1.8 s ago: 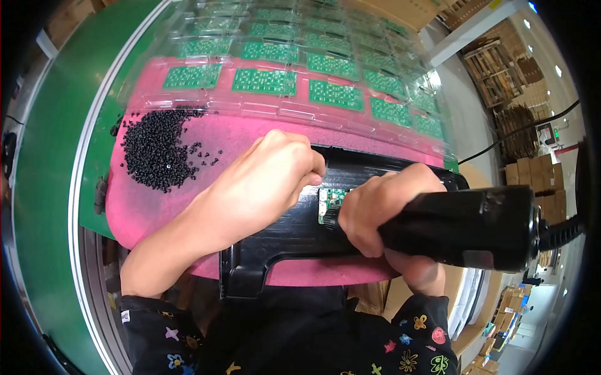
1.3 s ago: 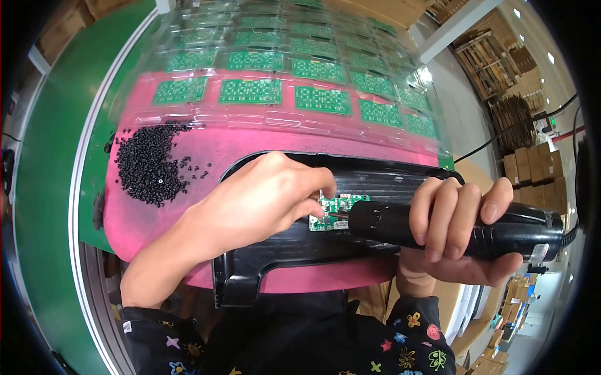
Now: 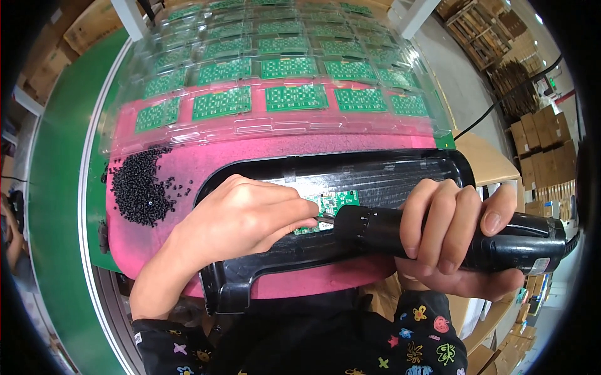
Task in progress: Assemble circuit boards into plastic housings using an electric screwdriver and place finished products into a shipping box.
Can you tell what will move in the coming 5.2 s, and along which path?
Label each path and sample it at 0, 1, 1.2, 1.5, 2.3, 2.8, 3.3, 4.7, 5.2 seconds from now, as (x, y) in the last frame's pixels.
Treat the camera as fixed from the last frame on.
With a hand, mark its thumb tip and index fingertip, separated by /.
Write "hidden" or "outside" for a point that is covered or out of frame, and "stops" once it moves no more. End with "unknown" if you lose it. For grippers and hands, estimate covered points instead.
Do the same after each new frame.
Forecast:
black electric screwdriver: (446, 236) (426, 171) (408, 150) (430, 163) (437, 171) (474, 199) (468, 193) (472, 199) (432, 137)
black plastic housing with circuit board: (329, 220) (326, 222) (325, 222) (327, 220) (327, 219) (327, 219) (329, 215) (332, 219) (337, 211)
left hand: (308, 225)/(308, 213) (293, 182)/(294, 167) (292, 184)/(287, 172) (289, 183)/(276, 178) (294, 208)/(286, 198) (295, 266)/(314, 166) (241, 160)/(257, 147) (266, 173)/(275, 150) (270, 171)/(280, 147)
right hand: (520, 287)/(498, 216) (403, 206)/(362, 148) (317, 203)/(324, 140) (442, 184)/(378, 136) (489, 195)/(407, 142) (519, 237)/(457, 175) (485, 223)/(433, 181) (479, 221)/(431, 177) (452, 101)/(426, 104)

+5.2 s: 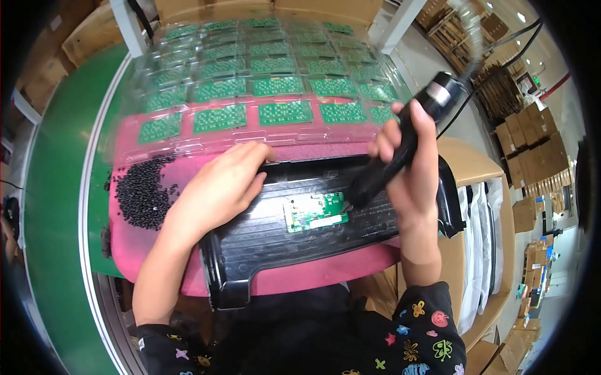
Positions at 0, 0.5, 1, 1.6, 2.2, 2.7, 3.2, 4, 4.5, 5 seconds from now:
black electric screwdriver: (406, 141) (359, 96) stops
black plastic housing with circuit board: (324, 216) (328, 208) (331, 200) (329, 202) (325, 208) (322, 215) (342, 226) (37, 277) stops
black plastic housing: hidden hidden hidden hidden hidden hidden hidden (459, 279) (441, 256) (463, 241)
left hand: (262, 178)/(269, 157) (274, 172)/(271, 159) (281, 163)/(274, 155) (275, 162)/(271, 155) (277, 167)/(268, 158) (268, 168)/(264, 157) (270, 184)/(261, 173) (41, 255)/(27, 235) (62, 187)/(53, 169) (238, 223)/(213, 214)
right hand: (416, 105)/(394, 110) outside (170, 365)/(158, 359) (197, 354)/(193, 347) (190, 344)/(179, 344) (169, 352)/(153, 349) (121, 369)/(113, 363) (282, 325)/(287, 322) (448, 271)/(452, 270) (470, 272)/(475, 272)

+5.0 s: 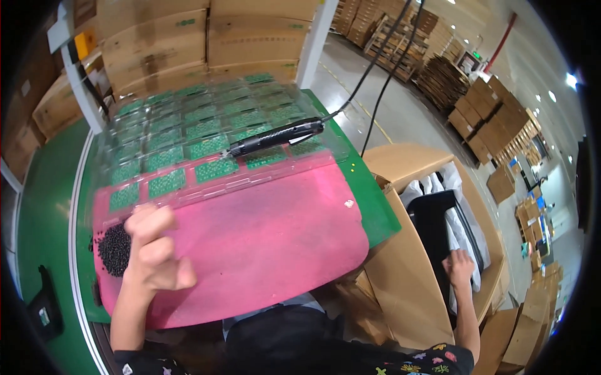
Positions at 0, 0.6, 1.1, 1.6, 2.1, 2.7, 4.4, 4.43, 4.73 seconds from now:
black plastic housing: (434, 234) (522, 210) (283, 252) (250, 253) (242, 252) (233, 243) (259, 254) stops
green circuit board: hidden hidden (212, 86) (212, 86) (174, 86) (176, 198) (246, 246) stops
left hand: (187, 256)/(164, 248) (213, 228)/(215, 222) (213, 235)/(215, 216) (206, 234)/(203, 230) (206, 231)/(204, 226) (190, 226)/(196, 195) (215, 260)/(209, 234) (206, 249)/(199, 229) (149, 251)/(144, 233)
right hand: (450, 260)/(455, 258) (554, 192)/(554, 190) (361, 257)/(360, 265) (211, 101)/(206, 94) (205, 99)/(198, 83) (234, 237)/(207, 171) (286, 248)/(274, 223) (286, 244)/(278, 221) (288, 157)/(286, 146)

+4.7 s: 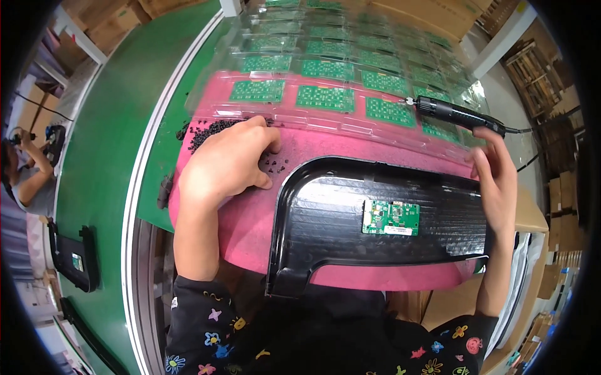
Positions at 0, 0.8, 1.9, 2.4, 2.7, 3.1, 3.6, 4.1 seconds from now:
black electric screwdriver: (458, 115) (529, 137) (495, 233) (491, 246) (518, 207) (514, 191) (510, 180) (487, 227)
left hand: (267, 168)/(271, 145) (267, 148)/(274, 135) (374, 216)/(378, 206) (374, 223)/(383, 212) (367, 214)/(371, 203) (362, 225)/(371, 216) (358, 219)/(358, 215) (375, 220)/(377, 209)
right hand: (475, 151)/(475, 137) (510, 125)/(527, 105) (551, 278)/(537, 233) (534, 303)/(531, 254) (557, 231)/(520, 193) (540, 206)/(495, 176) (507, 192)/(473, 173) (552, 254)/(526, 222)

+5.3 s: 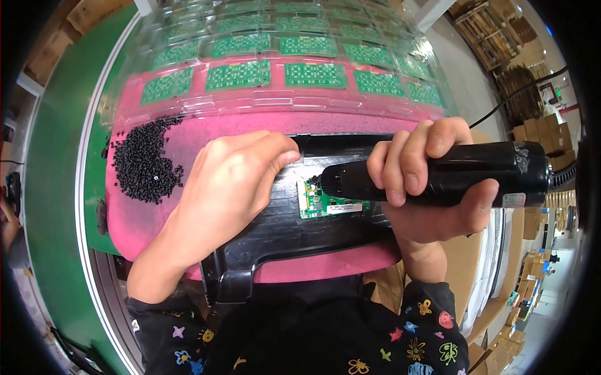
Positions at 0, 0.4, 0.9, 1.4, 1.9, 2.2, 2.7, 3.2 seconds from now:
black electric screwdriver: (437, 176) (430, 121) (441, 190) (456, 187) (442, 219) (427, 214) (459, 224) (495, 187)
left hand: (285, 156)/(281, 156) (291, 165)/(280, 164) (301, 189)/(300, 178) (304, 185)/(300, 179) (300, 174)/(289, 171) (290, 197)/(289, 182) (307, 227)/(308, 194) (215, 131)/(191, 109)
right hand: (518, 191)/(434, 138) (386, 151)/(346, 117) (549, 212)/(496, 157) (517, 219)/(431, 164) (408, 284)/(367, 221) (417, 297)/(358, 204) (546, 280)/(513, 210) (524, 214)/(460, 163)

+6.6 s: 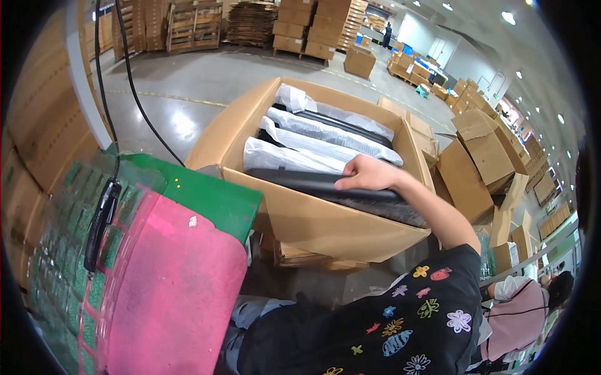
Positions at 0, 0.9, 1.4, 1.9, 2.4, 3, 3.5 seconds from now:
black plastic housing: (333, 189) (204, 305) (158, 315) (158, 315) (158, 315) (176, 317) (180, 314)
green circuit board: hidden (45, 195) (45, 195) (45, 195) (45, 195) (46, 199) (20, 195)
left hand: outside outside/(167, 370) unknown
right hand: (341, 186)/(359, 186) (247, 289)/(220, 301) (99, 244)/(90, 245) (79, 178)/(73, 171) (93, 173)/(82, 173) (89, 174)/(79, 173) (70, 168)/(57, 159)

